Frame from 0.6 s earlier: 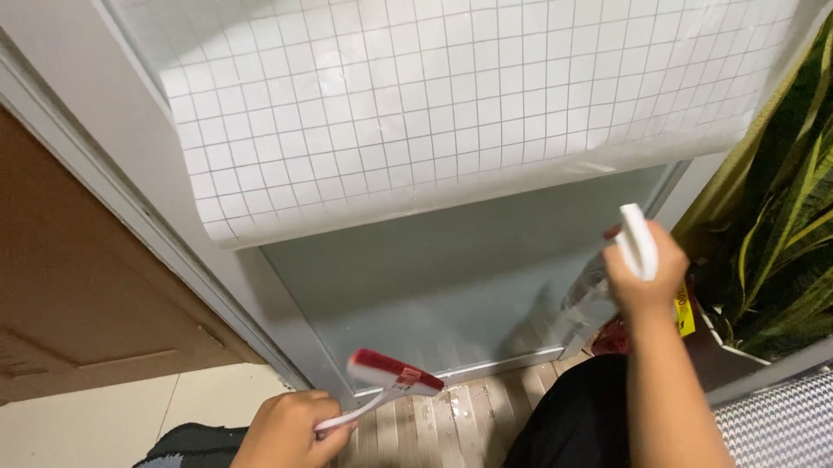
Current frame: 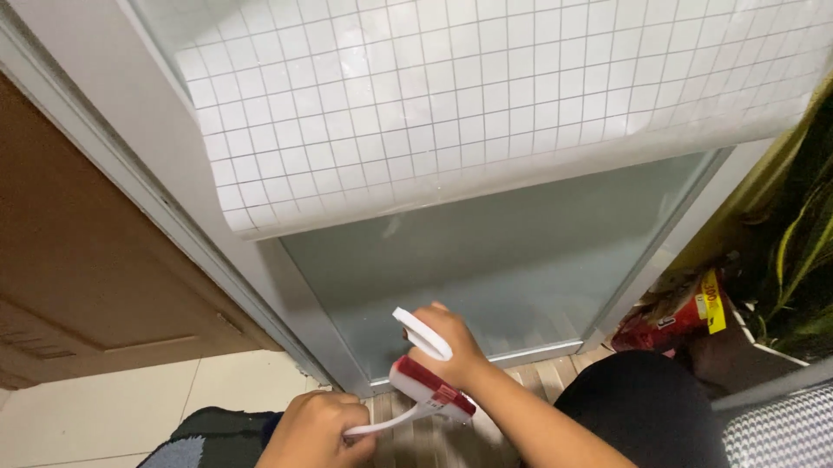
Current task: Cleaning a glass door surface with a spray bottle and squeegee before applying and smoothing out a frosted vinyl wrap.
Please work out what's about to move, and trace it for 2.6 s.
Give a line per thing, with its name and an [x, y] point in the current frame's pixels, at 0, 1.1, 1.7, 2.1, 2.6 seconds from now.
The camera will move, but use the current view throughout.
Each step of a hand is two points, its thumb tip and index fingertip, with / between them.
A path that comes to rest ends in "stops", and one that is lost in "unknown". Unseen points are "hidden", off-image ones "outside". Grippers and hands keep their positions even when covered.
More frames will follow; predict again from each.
red and white squeegee: [420, 403] [397, 365] [367, 359] [377, 356] [379, 354]
clear spray bottle with white trigger head: [424, 342] [497, 318] [437, 308] [588, 270] [595, 292]
left hand: [363, 439]/[343, 443] [343, 409]/[328, 422] [324, 408]/[305, 424] [335, 404]/[312, 420] [340, 400]/[315, 419]
right hand: [420, 347]/[412, 343] [493, 292]/[492, 283] [420, 283]/[415, 277] [590, 232]/[588, 206] [604, 255]/[607, 238]

